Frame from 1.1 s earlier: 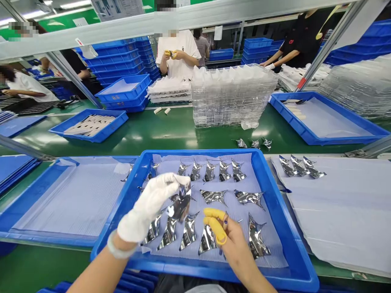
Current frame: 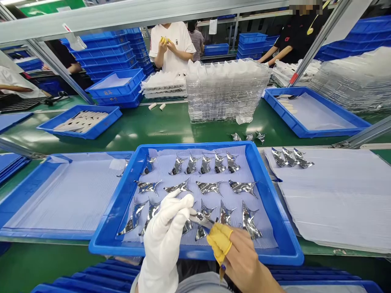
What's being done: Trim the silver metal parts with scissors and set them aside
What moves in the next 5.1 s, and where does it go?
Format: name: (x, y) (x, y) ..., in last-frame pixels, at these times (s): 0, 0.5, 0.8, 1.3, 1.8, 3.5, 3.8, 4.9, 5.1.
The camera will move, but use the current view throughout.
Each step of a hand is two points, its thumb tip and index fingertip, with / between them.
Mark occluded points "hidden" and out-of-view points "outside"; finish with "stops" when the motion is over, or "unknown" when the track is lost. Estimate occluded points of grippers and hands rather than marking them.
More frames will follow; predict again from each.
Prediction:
silver fin-shaped metal part: (200, 220) (211, 219) (202, 229) (196, 235) (198, 242) (197, 240) (197, 240) (198, 239) (196, 230)
thin metal trimming tool with blue end: (222, 269) (230, 241) (225, 268) hidden hidden hidden hidden hidden hidden
left hand: (185, 211)/(188, 200) (198, 240)/(203, 227) (187, 217)/(188, 204) (184, 219)/(190, 211) (186, 223)/(193, 213) (187, 219)/(192, 207) (188, 219)/(193, 208) unknown
right hand: (220, 243)/(204, 241) (216, 230)/(205, 236) (213, 243)/(197, 238) (214, 241)/(195, 219) (210, 236)/(187, 232) (211, 238)/(193, 222) (212, 237)/(192, 222) (209, 234)/(188, 224) (209, 233)/(196, 220)

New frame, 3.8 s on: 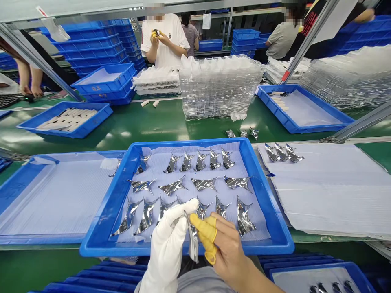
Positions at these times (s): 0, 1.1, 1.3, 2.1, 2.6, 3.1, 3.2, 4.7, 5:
silver fin-shaped metal part: (192, 236) (192, 237) (189, 227) (191, 223) (191, 226) (193, 238) (194, 238) (209, 239) (206, 232)
thin metal trimming tool with blue end: hidden hidden hidden (222, 236) (222, 241) (223, 233) (222, 235) (225, 224) (226, 231)
right hand: (207, 232)/(186, 219) (204, 229)/(183, 221) (204, 229)/(191, 217) (205, 227)/(203, 240) (211, 231)/(202, 239) (208, 231)/(206, 235) (209, 227)/(206, 231) (201, 213)/(209, 228) (208, 227)/(210, 236)

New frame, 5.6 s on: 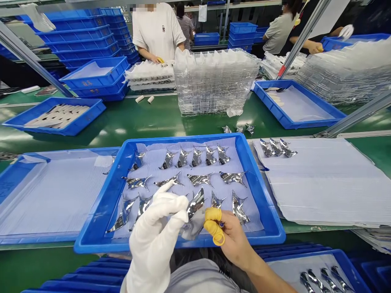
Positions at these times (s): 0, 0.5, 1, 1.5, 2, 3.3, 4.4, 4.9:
silver fin-shaped metal part: (194, 213) (189, 213) (165, 179) (150, 159) stops
silver fin-shaped metal part: (167, 160) (167, 160) (167, 160) (172, 171) (179, 189) (200, 207) (191, 213) (192, 225)
thin metal trimming tool with blue end: (221, 225) (211, 227) (218, 214) (219, 212) (214, 211) (218, 225) (218, 243) (226, 230)
left hand: (183, 210)/(181, 205) (181, 190)/(186, 189) (153, 147)/(148, 145) (171, 152)/(169, 147) (181, 168)/(186, 167) (186, 224)/(192, 212) (172, 210)/(175, 199) (181, 192)/(180, 188)
right hand: (203, 220)/(205, 234) (200, 205)/(201, 221) (208, 188)/(206, 201) (208, 188)/(208, 203) (204, 190)/(206, 204) (205, 215)/(194, 223) (211, 226)/(196, 233) (199, 225)/(203, 237)

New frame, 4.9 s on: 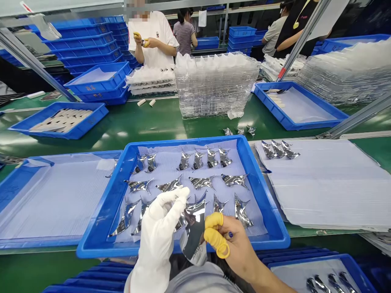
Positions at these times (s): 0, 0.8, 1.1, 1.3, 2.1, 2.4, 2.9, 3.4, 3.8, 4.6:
silver fin-shaped metal part: (194, 230) (197, 224) (199, 226) (200, 227) (200, 223) (200, 216) (172, 177) (165, 161) stops
silver fin-shaped metal part: (184, 160) (184, 160) (184, 160) (184, 160) (184, 160) (184, 160) (184, 160) (184, 160) (186, 161) (202, 205)
thin metal trimming tool with blue end: (229, 235) (229, 224) (231, 226) (231, 224) (231, 233) (229, 234) (222, 219) (225, 218) (225, 218) (230, 225)
left hand: (184, 196)/(182, 192) (190, 195)/(185, 190) (191, 193)/(187, 187) (193, 201)/(192, 194) unknown
right hand: (202, 230)/(206, 242) (208, 218)/(209, 227) (208, 217)/(209, 230) (203, 220)/(212, 229) (203, 223)/(212, 235) (207, 222)/(213, 239) (212, 201)/(205, 207) (216, 197)/(211, 204) (211, 200)/(208, 206) (203, 214)/(209, 226)

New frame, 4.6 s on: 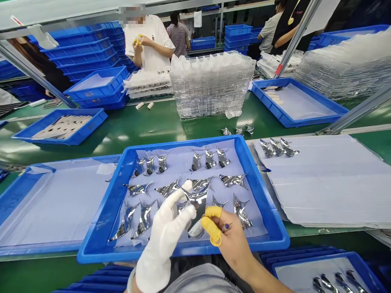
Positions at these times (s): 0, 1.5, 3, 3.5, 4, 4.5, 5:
silver fin-shaped metal part: (197, 208) (189, 226) (191, 232) (194, 231) (196, 229) (200, 216) (197, 212)
thin metal trimming tool with blue end: (225, 227) (223, 245) (226, 226) (226, 221) (226, 233) (228, 236) (223, 228)
left hand: (193, 207)/(184, 187) (177, 201)/(176, 196) (186, 197)/(187, 196) unknown
right hand: (198, 217)/(204, 229) (199, 232)/(199, 249) (197, 225)/(205, 233) (197, 209)/(205, 226) (200, 226)/(210, 239) (206, 224)/(210, 243) (211, 219)/(201, 224)

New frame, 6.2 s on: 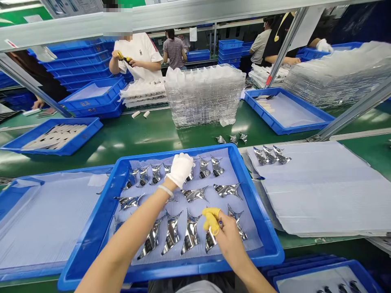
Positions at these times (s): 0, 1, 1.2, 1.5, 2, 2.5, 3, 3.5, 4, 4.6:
silver fin-shaped metal part: (191, 172) (185, 227) (185, 233) (193, 232) (184, 239) (194, 228) (174, 252) (175, 262) stops
thin metal trimming tool with blue end: (220, 225) (212, 262) (211, 273) (213, 252) (214, 254) (217, 230) hidden hidden hidden hidden
left hand: (198, 163)/(194, 159) (183, 225)/(174, 204) (174, 229)/(172, 216) (175, 241)/(178, 232) (171, 227)/(171, 220) (180, 235)/(183, 225) (168, 231)/(172, 224) (171, 233)/(177, 229) (175, 235)/(183, 230) (174, 235)/(180, 229)
right hand: (207, 218)/(201, 219) (198, 243)/(190, 254) (205, 248)/(190, 253) (198, 239)/(190, 251) (198, 244)/(185, 239) (196, 225)/(197, 232) (201, 248)/(184, 236) (188, 254)/(169, 254) (189, 246)/(171, 253) (191, 250)/(170, 247)

